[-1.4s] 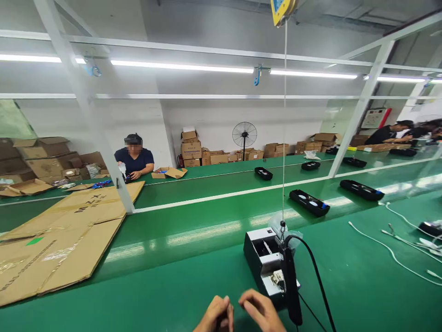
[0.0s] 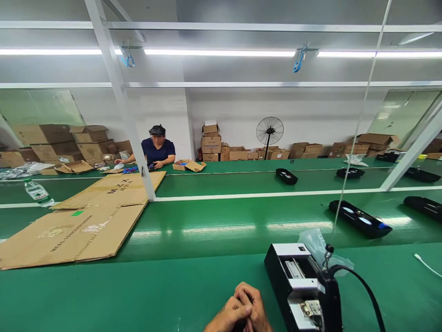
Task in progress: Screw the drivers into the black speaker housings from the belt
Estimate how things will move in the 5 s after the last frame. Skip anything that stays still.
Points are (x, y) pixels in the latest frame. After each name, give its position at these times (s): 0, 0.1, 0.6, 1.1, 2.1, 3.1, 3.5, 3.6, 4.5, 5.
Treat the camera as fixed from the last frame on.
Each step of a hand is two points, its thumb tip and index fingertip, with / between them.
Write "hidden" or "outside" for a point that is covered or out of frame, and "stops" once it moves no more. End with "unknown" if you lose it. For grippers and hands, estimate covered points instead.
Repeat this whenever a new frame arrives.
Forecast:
right hand: (239, 290)/(239, 305) (238, 290)/(242, 306) (237, 288)/(240, 304) (236, 289)/(234, 299) (235, 289)/(237, 301) (233, 288)/(234, 299) stops

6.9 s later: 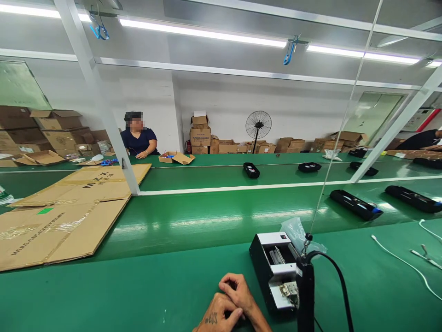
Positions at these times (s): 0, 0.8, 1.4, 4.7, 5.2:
left hand: (242, 310)/(245, 319) (238, 312)/(239, 315) (237, 313)/(239, 317) (247, 317)/(245, 320) (244, 315)/(245, 320)

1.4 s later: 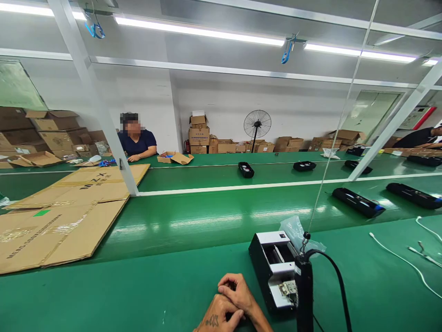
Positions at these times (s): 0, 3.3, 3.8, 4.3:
left hand: (237, 313)/(239, 316) (247, 317)/(245, 320) (244, 315)/(245, 319) unknown

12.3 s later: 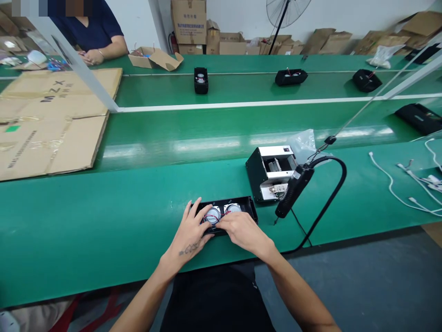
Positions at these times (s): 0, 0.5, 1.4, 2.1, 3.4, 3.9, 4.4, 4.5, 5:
black speaker housing with drivers and wired circuit board: (223, 215) (223, 216) (220, 204) (224, 211) stops
black corded electric screwdriver: (294, 191) (294, 191) (294, 191) (294, 191) (321, 206) (293, 213) (268, 218) (272, 220) (277, 219)
left hand: (211, 232)/(212, 226) (214, 236)/(214, 228) (213, 216)/(201, 211) (214, 229)/(212, 227) (222, 225)/(216, 223) (222, 225)/(221, 220) (225, 227)/(222, 221) (224, 225)/(221, 222) (221, 222)/(218, 224)
right hand: (224, 225)/(215, 229) (222, 230)/(215, 233) (214, 216)/(212, 205) (253, 198)/(254, 186) (282, 207)/(290, 195) unknown

